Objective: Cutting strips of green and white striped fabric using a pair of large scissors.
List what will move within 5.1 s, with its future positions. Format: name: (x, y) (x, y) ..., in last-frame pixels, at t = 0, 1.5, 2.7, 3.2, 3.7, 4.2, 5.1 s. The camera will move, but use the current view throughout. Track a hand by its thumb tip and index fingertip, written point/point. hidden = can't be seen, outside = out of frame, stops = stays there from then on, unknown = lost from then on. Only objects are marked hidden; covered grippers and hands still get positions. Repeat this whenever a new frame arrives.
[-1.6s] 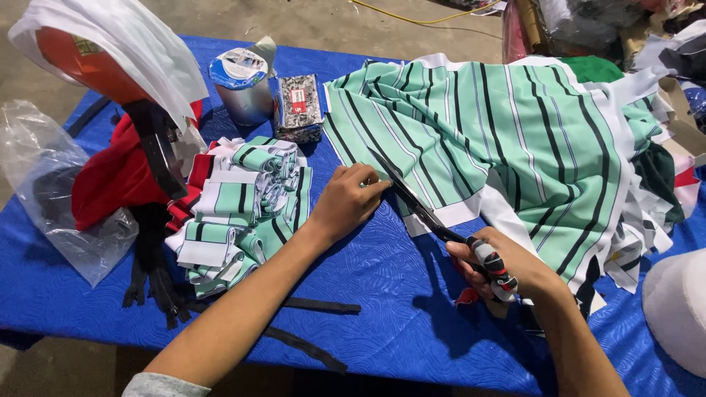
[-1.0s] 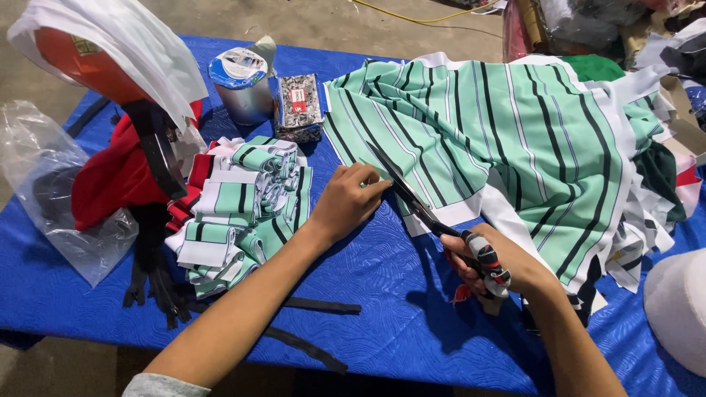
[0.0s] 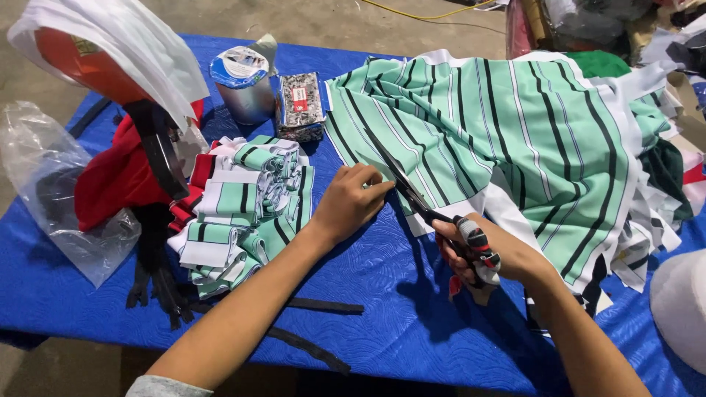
left hand: (382, 194)/(389, 187) (363, 172)/(362, 157) (385, 192)/(378, 165) (387, 196)/(377, 167) (386, 199)/(371, 166) stops
right hand: (426, 227)/(453, 264) (435, 224)/(461, 260) (434, 231)/(460, 269) (427, 234)/(458, 271) (426, 236)/(455, 276) (429, 237)/(463, 276) (423, 225)/(445, 267)

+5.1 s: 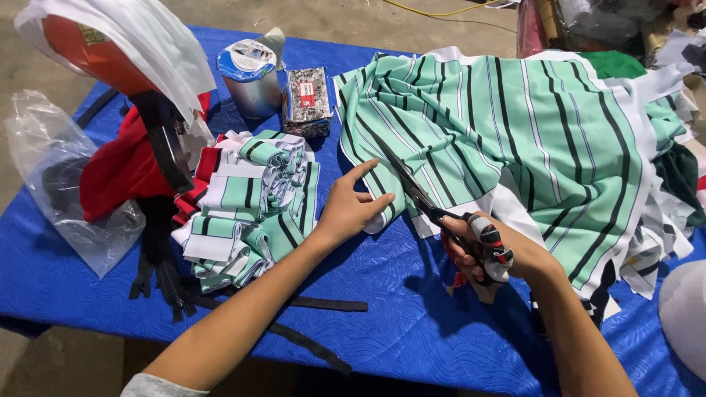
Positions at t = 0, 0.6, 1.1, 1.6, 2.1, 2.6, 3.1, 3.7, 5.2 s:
large black scissors with wrapped handles: (435, 212) (434, 210) (435, 213) (434, 208) (422, 195) (420, 196) (422, 195) (417, 192) (458, 162)
left hand: (392, 199)/(377, 163) (392, 201)/(377, 164) (391, 201)/(377, 165) (391, 203)/(379, 166) (391, 204)/(380, 166) (391, 204)/(380, 166) (390, 203)/(381, 165) (390, 205)/(381, 166) (395, 189)/(393, 165)
right hand: (430, 224)/(451, 268) (430, 222)/(462, 262) (438, 229)/(470, 259) (431, 216)/(464, 253) (422, 207)/(447, 244) (420, 209)/(449, 247) (417, 205)/(449, 244) (419, 203)/(443, 240) (500, 162)/(465, 204)

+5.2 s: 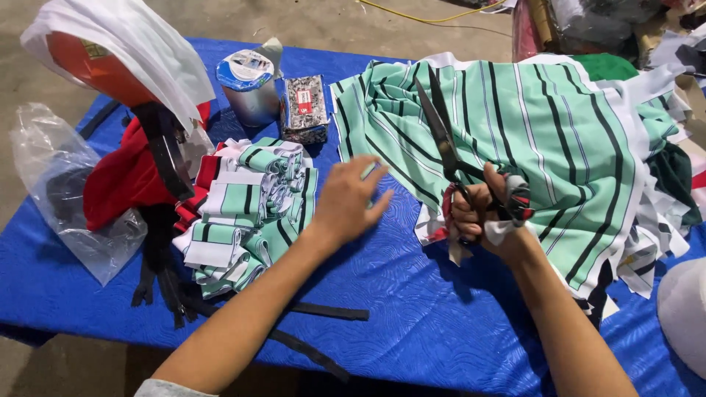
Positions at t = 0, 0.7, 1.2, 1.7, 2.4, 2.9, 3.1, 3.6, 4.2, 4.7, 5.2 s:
large black scissors with wrapped handles: (452, 165) (484, 165) (444, 170) (444, 221) (443, 227) (437, 226) (437, 222) (436, 222) (441, 228) (439, 227) (444, 222)
left hand: (391, 193)/(389, 169) (394, 201)/(398, 168) (384, 194)/(371, 165) (353, 169)/(345, 173) (377, 189)/(372, 182) (388, 198)/(387, 193) (373, 176)/(376, 164) (381, 187)/(358, 154) (494, 142)/(446, 158) (376, 113)/(372, 115) (395, 197)/(384, 165)
right hand: (493, 165)/(460, 206) (493, 166)/(474, 203) (454, 188)/(448, 230) (477, 226)/(497, 272) (474, 224)/(490, 271) (458, 230)/(478, 274) (458, 228)/(470, 274) (454, 232)/(465, 274) (432, 240)/(456, 276) (435, 242)/(462, 280) (444, 247)/(465, 283)

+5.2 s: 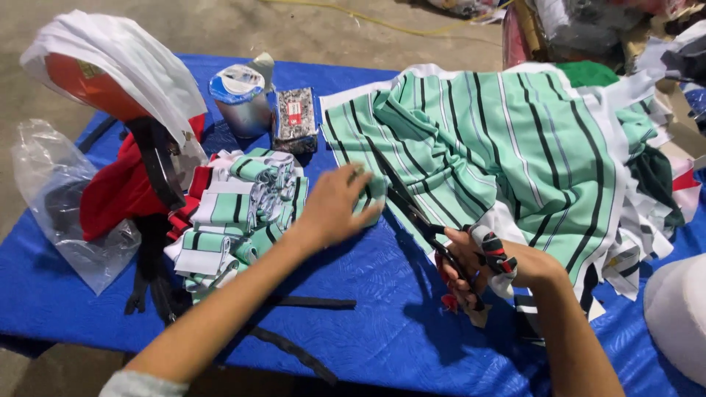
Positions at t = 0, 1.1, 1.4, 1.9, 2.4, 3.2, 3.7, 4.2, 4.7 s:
large black scissors with wrapped handles: (429, 230) (425, 235) (423, 235) (424, 234) (424, 233) (413, 229) (413, 227) stops
left hand: (382, 207)/(371, 176) (380, 212)/(384, 208) (382, 211)/(386, 208) (380, 212)/(387, 209) (379, 213)/(387, 210) (379, 214)/(387, 212) (381, 217)/(387, 215) (384, 218)/(390, 217) (377, 214)/(363, 188)
right hand: (430, 255)/(451, 291) (427, 253)/(440, 291) (421, 248)/(440, 290) (419, 251)/(448, 289) (418, 250)/(447, 288) (412, 251)/(439, 294) (412, 243)/(437, 283) (411, 241)/(429, 276) (410, 230)/(434, 270)

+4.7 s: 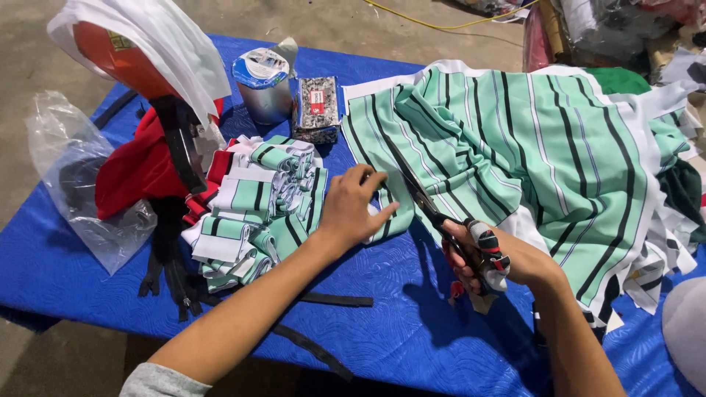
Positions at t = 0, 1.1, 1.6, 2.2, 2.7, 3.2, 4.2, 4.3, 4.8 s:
left hand: (397, 208)/(384, 180) (380, 199)/(390, 175) (384, 205)/(395, 184) (385, 208)/(394, 185) (385, 209)/(396, 187) stops

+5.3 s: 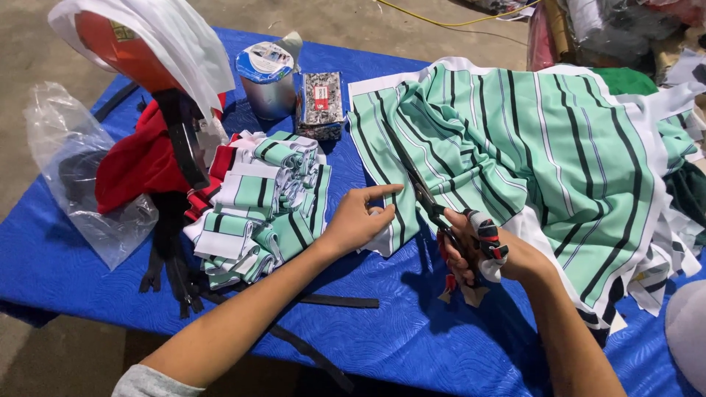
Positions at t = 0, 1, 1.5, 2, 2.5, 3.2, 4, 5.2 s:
large black scissors with wrapped handles: (435, 210) (488, 232) (470, 170) (470, 209) (482, 237) (449, 225) stops
left hand: (389, 213)/(402, 192) (378, 194)/(378, 177) (416, 221)/(410, 208) (382, 179)/(385, 172) (380, 164)/(379, 156) (392, 184)/(397, 178) (381, 167)/(366, 150) (395, 194)/(398, 184)
right hand: (437, 223)/(462, 268) (546, 241)/(538, 286) (528, 176)/(484, 221) (527, 223)/(517, 239) (541, 268)/(537, 282) (474, 232)/(490, 285) (473, 236)/(492, 286) (473, 241)/(493, 289)

